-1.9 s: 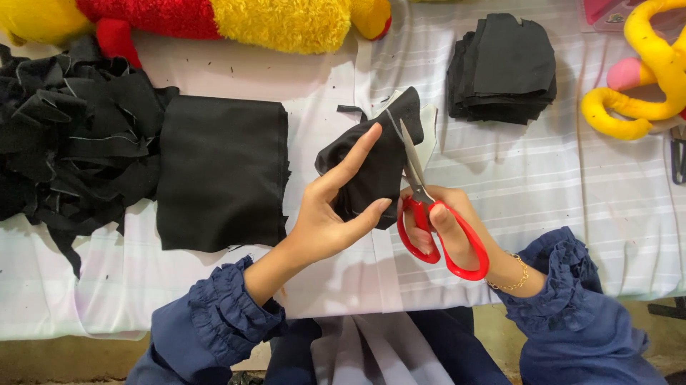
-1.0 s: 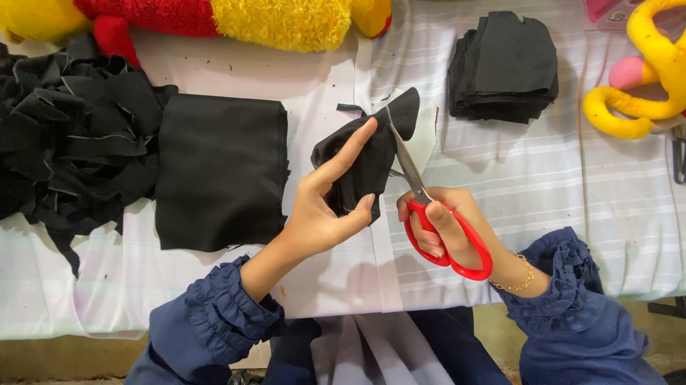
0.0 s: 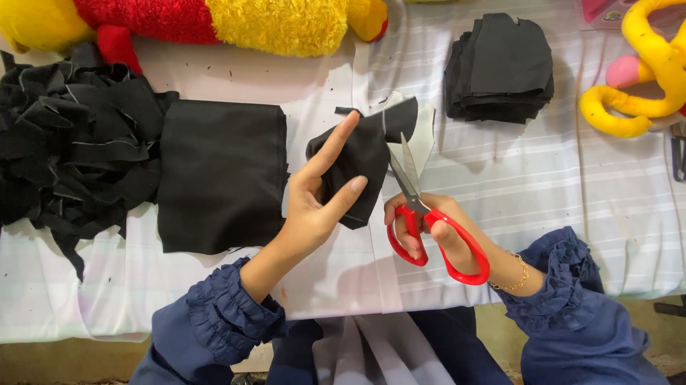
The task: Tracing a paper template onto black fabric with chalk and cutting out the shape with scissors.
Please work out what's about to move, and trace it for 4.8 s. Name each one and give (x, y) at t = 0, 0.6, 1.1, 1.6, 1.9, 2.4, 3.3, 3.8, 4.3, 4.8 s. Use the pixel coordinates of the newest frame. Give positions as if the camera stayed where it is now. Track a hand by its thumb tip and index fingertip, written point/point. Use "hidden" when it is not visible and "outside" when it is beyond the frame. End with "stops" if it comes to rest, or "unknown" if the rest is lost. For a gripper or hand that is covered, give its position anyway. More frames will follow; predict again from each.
chalk-marked black fabric piece: (357, 160) (351, 157) (369, 170) (374, 174) (373, 175) (375, 175) (342, 163) (351, 166) (349, 168) (342, 162)
left hand: (362, 176)/(346, 115) (364, 178)/(346, 112) (380, 198)/(366, 134) (388, 203)/(375, 142) (386, 202)/(371, 140) (388, 203)/(371, 141) (349, 171)/(351, 126) (363, 177)/(362, 129) (363, 180)/(358, 123) (353, 158)/(354, 121)
right hand: (434, 227)/(385, 226) (412, 225)/(387, 246) (423, 223)/(398, 247) (420, 213)/(413, 248) (422, 207)/(415, 249) (424, 203)/(412, 251) (417, 222)/(381, 239) (419, 216)/(392, 233) (419, 205)/(399, 229) (413, 232)/(415, 245)

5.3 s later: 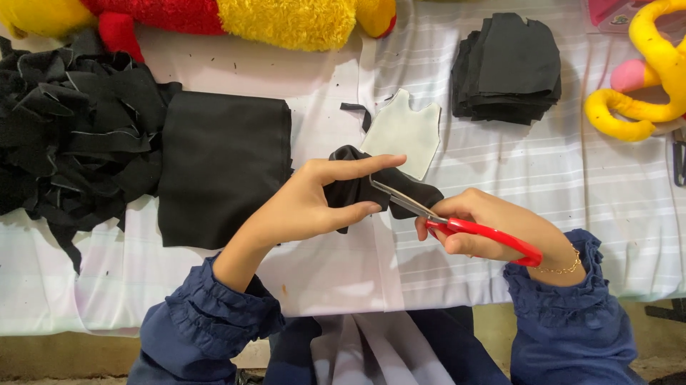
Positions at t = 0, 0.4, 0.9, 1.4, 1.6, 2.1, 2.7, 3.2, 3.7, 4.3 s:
red-handled scissors: (437, 219) (438, 222) (437, 218) (442, 211) (439, 211) (430, 215) (424, 211) stops
chalk-marked black fabric piece: (369, 187) (368, 188) (367, 186) (357, 170) (351, 168) (370, 181) (369, 178) (359, 168) stops
left hand: (377, 212)/(398, 161) (378, 215)/(399, 159) (377, 212)/(396, 154) (374, 176)/(386, 140) (375, 179)/(380, 135) (387, 196)/(395, 142) (389, 194)/(386, 131) (377, 176)/(381, 143) (371, 181)/(370, 132) (369, 171)/(371, 131)
right hand: (432, 248)/(448, 246) (428, 251)/(453, 244) (426, 242)/(450, 247) (437, 231)/(440, 244) (443, 241)/(441, 246) (429, 246)/(436, 249) (421, 238)/(428, 246) (419, 232)/(425, 244) (424, 228)/(418, 239) (422, 228)/(415, 239)

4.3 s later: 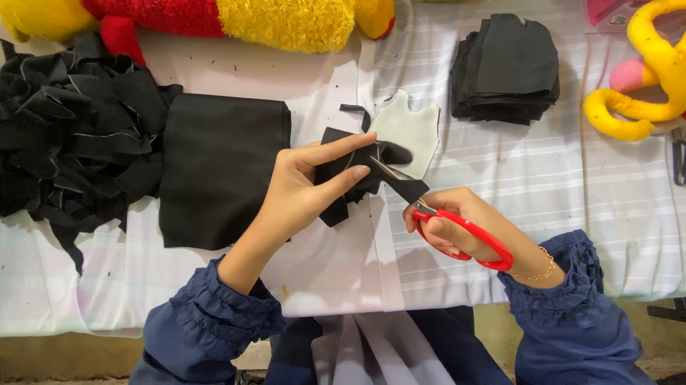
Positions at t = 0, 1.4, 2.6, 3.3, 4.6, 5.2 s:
chalk-marked black fabric piece: (354, 168) (355, 161) (363, 168) (358, 167) (362, 181) (352, 158)
left hand: (369, 171)/(370, 131) (364, 172)/(347, 129) (371, 174)/(360, 135) (356, 168)/(349, 132) (373, 197)/(369, 119) (326, 140)/(322, 143)
right hand: (422, 227)/(415, 238) (419, 211)/(409, 234) (414, 211)/(398, 228) (412, 230)/(417, 244) (418, 233)/(422, 244) (428, 203)/(421, 227)

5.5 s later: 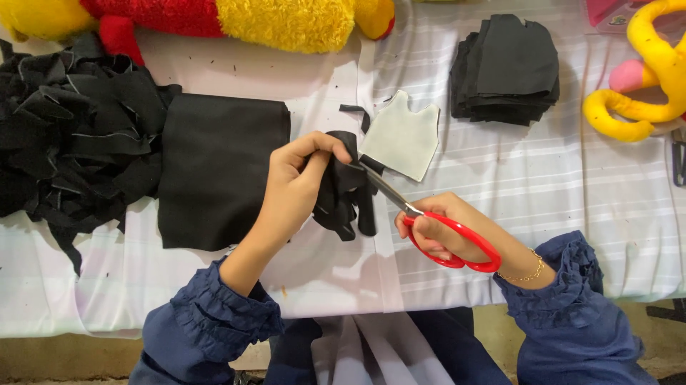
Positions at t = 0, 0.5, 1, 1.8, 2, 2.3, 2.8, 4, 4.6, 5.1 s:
red-handled scissors: (414, 212) (414, 217) (417, 214) (419, 218) (418, 220) (416, 224) (416, 225) (414, 228) (411, 226) (410, 224)
chalk-marked black fabric piece: (343, 187) (341, 177) (341, 182) (336, 182) (336, 181) (343, 194) (337, 199) (342, 209) (344, 203) (343, 198)
left hand: (328, 145)/(347, 156) (358, 173)/(364, 134) (358, 182)/(368, 137) (353, 183)/(364, 136) (355, 188)/(368, 138) (367, 205)/(386, 159) (364, 205)/(381, 162) (365, 224)/(387, 168) (365, 217)/(380, 158) (363, 213)/(375, 148)
right hand: (414, 224)/(411, 244) (421, 245)/(416, 250) (419, 247)/(413, 250) (408, 239)/(414, 244) (420, 249)/(422, 252) (411, 257)/(419, 249) (408, 257)/(418, 248) (411, 263)/(419, 252) (407, 258)/(413, 253) (401, 243)/(408, 251)

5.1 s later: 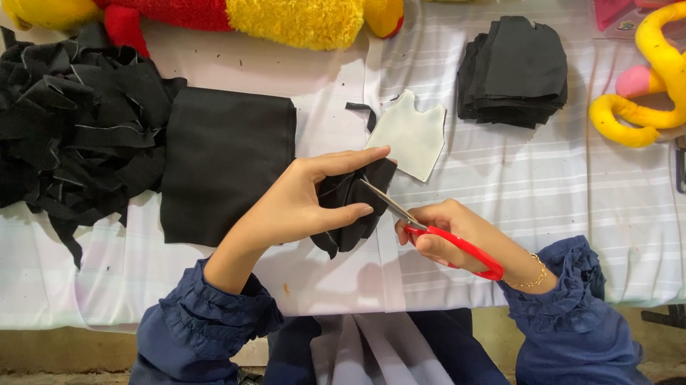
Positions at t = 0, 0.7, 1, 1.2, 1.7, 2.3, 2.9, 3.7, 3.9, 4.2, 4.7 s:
left hand: (370, 212)/(384, 147) (369, 199)/(379, 138) (372, 212)/(392, 152) (371, 212)/(389, 151) (372, 210)/(386, 148) (376, 207)/(387, 146) (349, 159)/(363, 158) (370, 180)/(374, 139) (374, 184)/(378, 144) (381, 194)/(388, 151) (384, 194)/(387, 145)
right hand: (407, 244)/(412, 252) (422, 256)/(417, 257) (418, 254)/(422, 253) (411, 252)/(416, 246) (406, 250)/(410, 243) (404, 245)/(413, 241) (409, 237)/(420, 247) (411, 231)/(408, 241) (422, 239)/(407, 242) (419, 241)/(404, 244) (411, 233)/(407, 240)

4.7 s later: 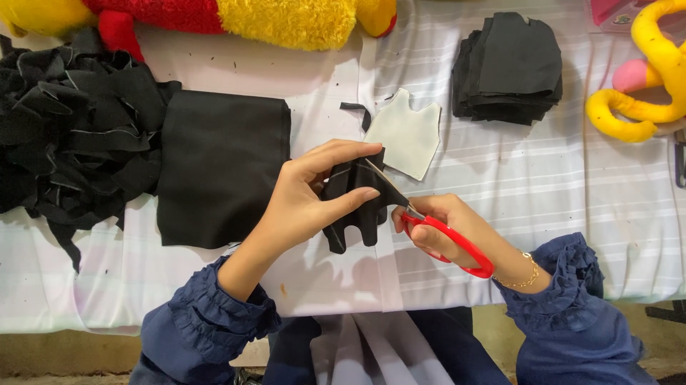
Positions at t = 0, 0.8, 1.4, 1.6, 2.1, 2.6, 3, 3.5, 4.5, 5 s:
chalk-marked black fabric piece: (354, 192) (345, 198) (345, 200) (346, 198) (347, 199) (352, 197) (353, 197) (349, 200) (361, 170) (373, 175)
left hand: (377, 193)/(378, 144) (364, 197)/(381, 162) (365, 203)/(380, 157) (362, 198)/(376, 150) (365, 204)/(377, 151) (371, 201)/(380, 150) (370, 201)/(379, 150) (350, 187)/(359, 176) (343, 146)/(352, 181) (357, 174)/(357, 162)
right hand: (405, 232)/(403, 238) (414, 255)/(422, 251) (399, 246)/(417, 250) (401, 242)/(416, 251) (404, 250)/(417, 252) (399, 243)/(419, 249) (401, 237)/(409, 248) (408, 231)/(410, 240) (426, 215)/(407, 234) (427, 214)/(408, 233)

